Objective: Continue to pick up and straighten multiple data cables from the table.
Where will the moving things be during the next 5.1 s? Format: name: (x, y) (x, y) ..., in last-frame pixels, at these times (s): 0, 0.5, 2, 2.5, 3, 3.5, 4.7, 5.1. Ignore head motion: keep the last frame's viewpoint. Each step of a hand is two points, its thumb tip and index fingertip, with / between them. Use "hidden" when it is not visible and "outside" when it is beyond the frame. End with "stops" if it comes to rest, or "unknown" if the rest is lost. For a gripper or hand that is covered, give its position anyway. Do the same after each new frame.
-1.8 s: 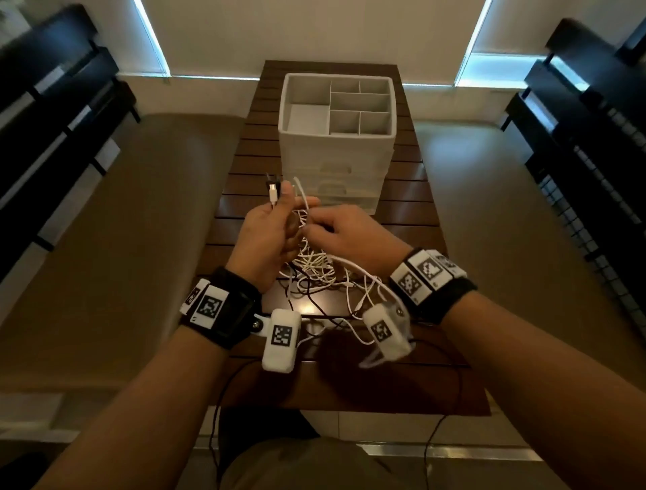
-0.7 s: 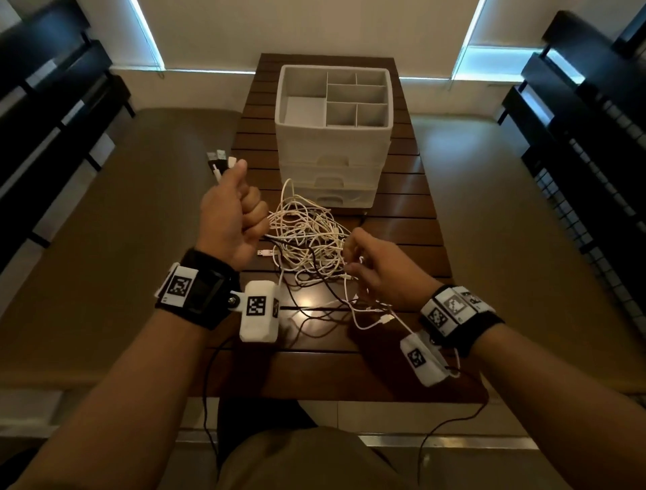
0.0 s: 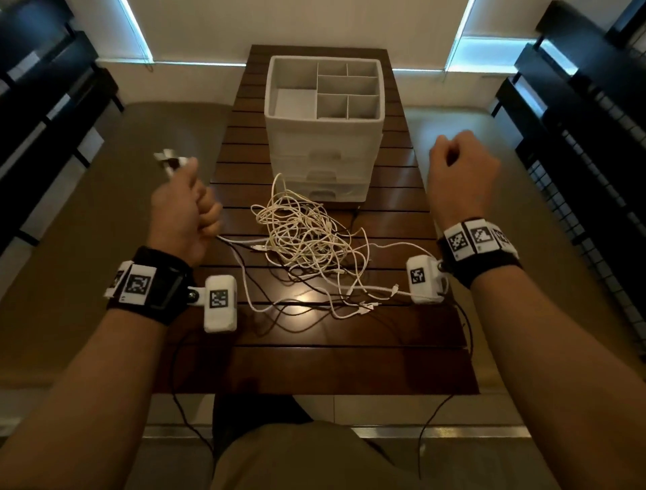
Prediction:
bundle of black and white data cables: (228, 242) (272, 187) (312, 225) (318, 210) (353, 232) (353, 224) (294, 221) (289, 220)
left hand: (195, 163)/(191, 197) (287, 181)/(296, 217) (327, 233)/(308, 249) (263, 202)/(264, 224) (305, 226)/(303, 252) (268, 195)/(270, 227) (243, 152)/(244, 195) (217, 149)/(211, 187)
right hand: (442, 137)/(441, 164) (299, 186)/(310, 198) (316, 232)/(335, 236) (354, 224)/(378, 235) (384, 246)/(407, 257) (422, 226)/(428, 240) (288, 227)/(292, 226) (317, 231)/(340, 248)

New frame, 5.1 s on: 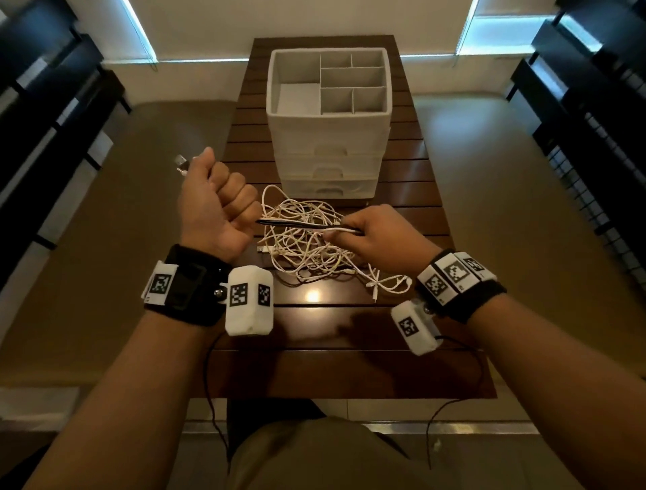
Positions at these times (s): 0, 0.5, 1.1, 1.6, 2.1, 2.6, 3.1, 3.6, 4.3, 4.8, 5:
bundle of black and white data cables: (293, 224) (290, 217) (270, 258) (288, 281) (296, 286) (304, 250) (301, 261) (300, 218) (226, 184) (284, 243) (288, 251)
left hand: (217, 153)/(212, 194) (159, 146)/(155, 193) (201, 189)/(202, 225) (252, 207)/(246, 239) (265, 211)/(281, 231) (273, 171)/(290, 191) (280, 177)/(279, 213) (324, 217)/(328, 235) (260, 170)/(258, 211) (198, 174)/(184, 213) (170, 184)/(159, 220)
right hand: (323, 235)/(347, 252) (397, 211)/(395, 232) (369, 258)/(374, 252) (346, 225)/(351, 231) (357, 125)/(352, 135) (336, 253)/(344, 259) (366, 286)/(365, 290) (276, 187)/(261, 179) (262, 232)/(271, 250) (322, 252)/(348, 267) (360, 267)/(387, 278)

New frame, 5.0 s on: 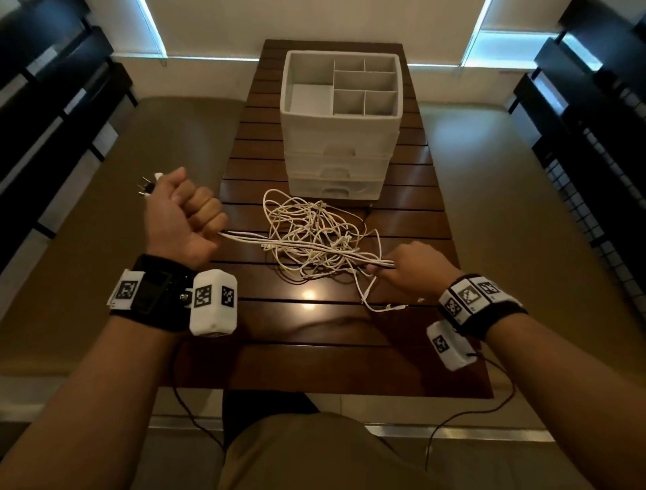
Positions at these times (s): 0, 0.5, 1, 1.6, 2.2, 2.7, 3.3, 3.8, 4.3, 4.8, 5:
bundle of black and white data cables: (298, 245) (304, 251) (294, 264) (303, 274) (310, 272) (312, 272) (314, 269) (324, 275) (325, 284) (310, 239) (324, 261)
white data cable: hidden hidden hidden (327, 156) (324, 123) (318, 187) (316, 193) (348, 219) (342, 171) (319, 212) (323, 226)
left hand: (187, 173)/(176, 207) (187, 165)/(179, 201) (213, 184)/(202, 219) (268, 195)/(265, 222) (276, 193)/(301, 199) (304, 181)/(323, 194) (321, 195)/(326, 215) (330, 201)/(316, 242) (314, 205)/(336, 227) (277, 160)/(297, 169) (290, 175)/(302, 192)
right hand: (366, 265)/(391, 278) (387, 288)/(414, 301) (375, 291)/(380, 264) (349, 163)/(345, 166) (359, 99)/(354, 108) (329, 191)/(333, 196) (348, 199)/(338, 203) (315, 191)/(303, 220) (335, 152)/(338, 142) (350, 269)/(349, 260) (379, 261)/(373, 259)

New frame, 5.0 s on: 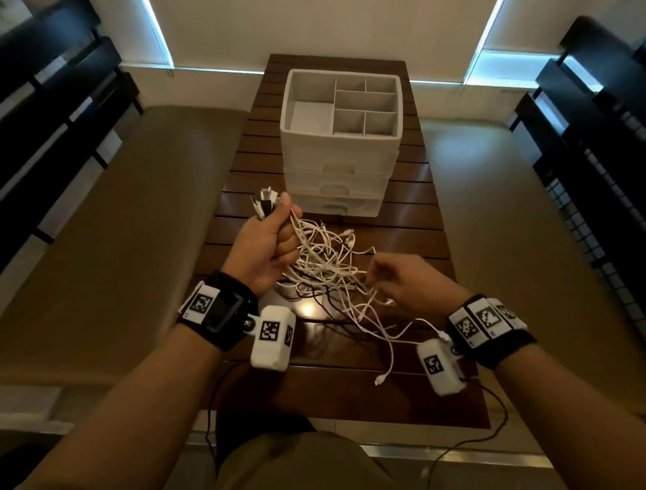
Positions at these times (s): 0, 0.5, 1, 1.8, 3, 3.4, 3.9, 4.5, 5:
bundle of black and white data cables: (318, 283) (318, 295) (311, 295) (313, 288) (314, 293) (314, 283) (317, 285) (322, 288) (296, 214)
white data cable: (318, 248) (298, 202) (288, 204) (321, 179) (346, 205) (334, 204) (342, 250) (323, 214) hidden
left hand: (286, 196)/(297, 213) (317, 227)/(325, 248) (297, 209)/(302, 238) (291, 207)/(307, 212) (287, 207)/(311, 213) (315, 204)/(323, 222) (301, 197)/(303, 223) (301, 211)/(315, 244) (324, 220)/(333, 223)
right hand: (375, 283)/(369, 281) (310, 211)/(305, 225) (303, 216)/(314, 231) (343, 135)/(338, 152) (362, 126)/(360, 141) (328, 289)/(336, 293) (349, 289)/(351, 295) (325, 226)/(328, 229) (317, 228)/(319, 229)

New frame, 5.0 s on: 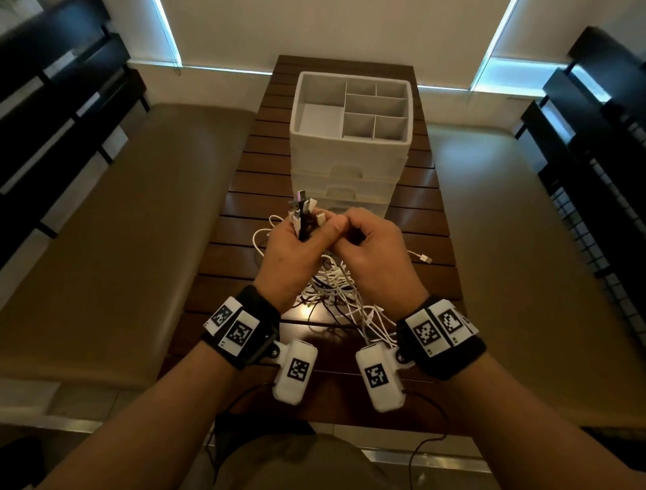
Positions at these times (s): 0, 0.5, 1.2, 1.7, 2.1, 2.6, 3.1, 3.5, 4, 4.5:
bundle of black and white data cables: (306, 217) (305, 216) (345, 302) (298, 201) (315, 262) (314, 245) (308, 215) (331, 223) (347, 222) (366, 198)
left hand: (334, 224)/(343, 227) (327, 210)/(342, 246) (341, 243)/(351, 233) (323, 199)/(333, 214) (307, 196)/(280, 221) (242, 175)/(219, 196) (214, 157)/(192, 184) (360, 233)/(362, 231) (343, 225)/(338, 239) (306, 202)/(305, 220)
right hand: (327, 232)/(328, 233) (331, 240)/(340, 249) (288, 211)/(329, 247) (312, 196)/(305, 191) (297, 270)/(324, 287) (358, 262)/(381, 276) (358, 234)/(371, 244) (349, 250)/(364, 271) (372, 232)/(386, 256) (434, 212)/(439, 231)

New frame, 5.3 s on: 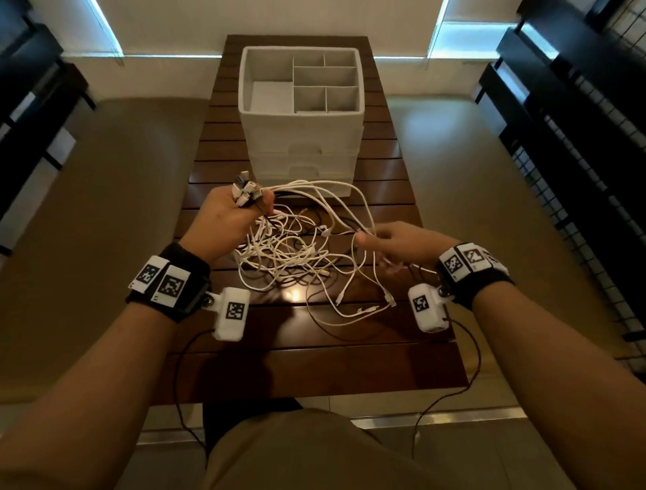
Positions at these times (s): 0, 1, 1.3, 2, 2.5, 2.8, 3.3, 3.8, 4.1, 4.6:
bundle of black and white data cables: (318, 194) (317, 199) (317, 197) (327, 235) (316, 239) (309, 265) (301, 266) (322, 280) (321, 273) (314, 259)
thin white data cable: hidden hidden hidden hidden hidden hidden (376, 233) (376, 233) (375, 233) (305, 190)
left hand: (271, 194)/(273, 213) (261, 193)/(267, 210) (261, 195)/(267, 212) (345, 249)/(340, 255) (185, 152)/(202, 196) (210, 173)/(218, 221) (252, 189)/(240, 227) (256, 198)/(241, 236) (262, 188)/(249, 224) (252, 167)/(266, 194)
right hand: (353, 234)/(366, 256) (368, 270)/(374, 274) (387, 234)/(387, 243) (337, 268)/(323, 249) (390, 247)/(412, 251) (363, 285)/(349, 234) (309, 274)/(324, 279) (389, 224)/(403, 226) (400, 257)/(409, 254) (320, 177)/(332, 169)

